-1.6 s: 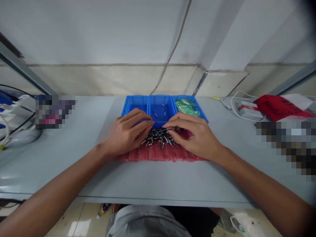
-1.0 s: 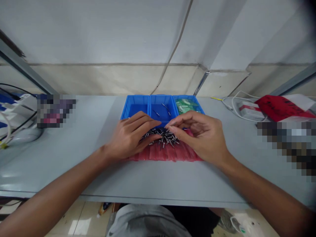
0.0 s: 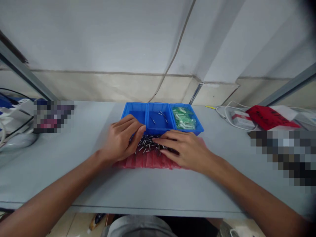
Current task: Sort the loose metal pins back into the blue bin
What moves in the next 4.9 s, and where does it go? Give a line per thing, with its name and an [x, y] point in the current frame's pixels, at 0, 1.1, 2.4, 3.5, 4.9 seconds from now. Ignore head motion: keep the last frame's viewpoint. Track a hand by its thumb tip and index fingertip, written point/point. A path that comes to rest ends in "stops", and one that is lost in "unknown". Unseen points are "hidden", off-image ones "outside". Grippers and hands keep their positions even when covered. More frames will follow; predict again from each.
left hand: [144, 129]/[144, 134] [150, 139]/[153, 134] [151, 136]/[152, 132] [148, 132]/[153, 126] [144, 126]/[149, 118]
right hand: [163, 147]/[155, 142] [168, 135]/[168, 135] [171, 132]/[166, 127] [164, 147]/[154, 144] [169, 137]/[162, 132]

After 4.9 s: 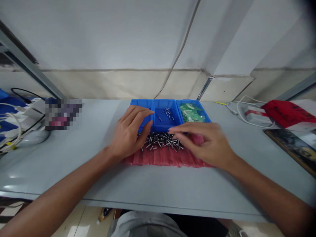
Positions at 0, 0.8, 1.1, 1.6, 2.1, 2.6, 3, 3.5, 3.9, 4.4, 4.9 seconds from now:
small metal pin: [171, 134] [178, 126] [168, 132] hidden hidden hidden hidden hidden hidden hidden hidden
small metal pin: hidden hidden hidden hidden hidden hidden hidden hidden [163, 134] [170, 130] [165, 133]
left hand: [151, 123]/[156, 114] [155, 130]/[161, 123] [161, 136]/[164, 131] [149, 123]/[153, 117] [151, 126]/[155, 124] [152, 125]/[156, 122] [153, 129]/[159, 123] [154, 129]/[159, 125] [153, 130]/[158, 124] [156, 132]/[161, 127] [159, 134]/[161, 135]
right hand: [177, 134]/[169, 129] [180, 126]/[181, 125] [176, 133]/[175, 130] [180, 128]/[173, 122] [207, 101]/[201, 100] [209, 113]/[203, 114] [198, 104]/[194, 94] [164, 145]/[156, 143] [173, 135]/[159, 135] [174, 129]/[173, 127] [172, 134]/[171, 132]

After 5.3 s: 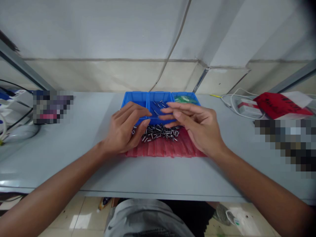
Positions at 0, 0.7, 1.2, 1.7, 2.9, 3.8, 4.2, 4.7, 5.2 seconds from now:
left hand: [148, 122]/[152, 118] [150, 126]/[154, 121] [154, 130]/[156, 124] [145, 119]/[151, 108] [151, 123]/[153, 121] [148, 122]/[152, 116] [148, 122]/[152, 117] [154, 127]/[155, 119] [156, 130]/[156, 127]
right hand: [174, 115]/[166, 108] [166, 128]/[161, 130] [165, 124]/[166, 122] [166, 135]/[157, 133] [167, 123]/[167, 121] [164, 136]/[156, 134] [165, 132]/[156, 130] [172, 121]/[171, 115] [170, 125]/[171, 119]

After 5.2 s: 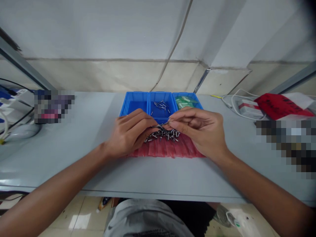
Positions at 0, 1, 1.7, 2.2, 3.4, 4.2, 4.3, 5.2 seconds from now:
small metal pin: hidden [158, 128] [162, 123] [159, 125] hidden hidden hidden hidden
left hand: [156, 130]/[157, 128] [147, 120]/[149, 127] [155, 125]/[156, 125] [152, 123]/[149, 129] [151, 123]/[151, 124] [157, 129]/[153, 128] [154, 126]/[150, 128] [151, 124]/[145, 130]
right hand: [171, 126]/[172, 119] [165, 130]/[157, 133] [170, 122]/[168, 120] [169, 122]/[168, 125] [169, 125]/[162, 120] [168, 123]/[168, 123] [173, 118]/[171, 116] [164, 133]/[159, 133]

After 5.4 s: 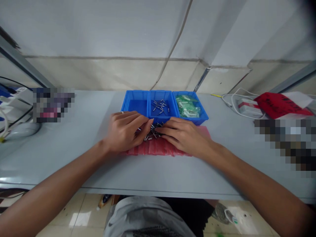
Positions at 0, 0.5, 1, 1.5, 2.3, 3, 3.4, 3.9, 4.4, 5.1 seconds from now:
small metal pin: hidden hidden [158, 128] [168, 123] [161, 122] [168, 113] hidden hidden hidden hidden
left hand: [150, 123]/[145, 128] [150, 121]/[143, 128] [150, 121]/[144, 127] [156, 130]/[155, 124] [153, 123]/[153, 123] [150, 122]/[150, 119] [147, 120]/[149, 121] [148, 123]/[150, 125] [147, 122]/[148, 125] [137, 115]/[140, 117]
right hand: [162, 134]/[156, 132] [160, 140]/[150, 137] [164, 131]/[158, 134] [169, 121]/[168, 113] [171, 125]/[171, 121] [177, 114]/[175, 108] [165, 136]/[154, 133] [163, 136]/[153, 133] [165, 131]/[156, 131] [175, 122]/[160, 113]

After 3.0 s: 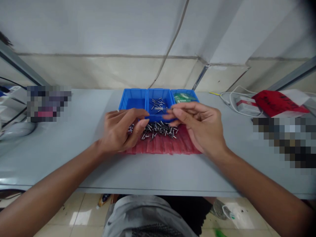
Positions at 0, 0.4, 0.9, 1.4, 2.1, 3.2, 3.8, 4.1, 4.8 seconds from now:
small metal pin: hidden hidden hidden hidden hidden hidden hidden [159, 126] [160, 119]
left hand: [147, 120]/[147, 117] [144, 118]/[146, 119] [146, 122]/[147, 123] [145, 120]/[146, 123] [135, 114]/[137, 115] [153, 123]/[153, 118] [145, 117]/[151, 105] [146, 118]/[153, 113] [154, 128]/[158, 125]
right hand: [175, 111]/[173, 106] [163, 135]/[152, 131] [161, 134]/[151, 131] [164, 129]/[154, 129] [173, 121]/[158, 111] [167, 121]/[166, 118] [167, 132]/[158, 130] [169, 129]/[158, 130] [166, 120]/[161, 116]

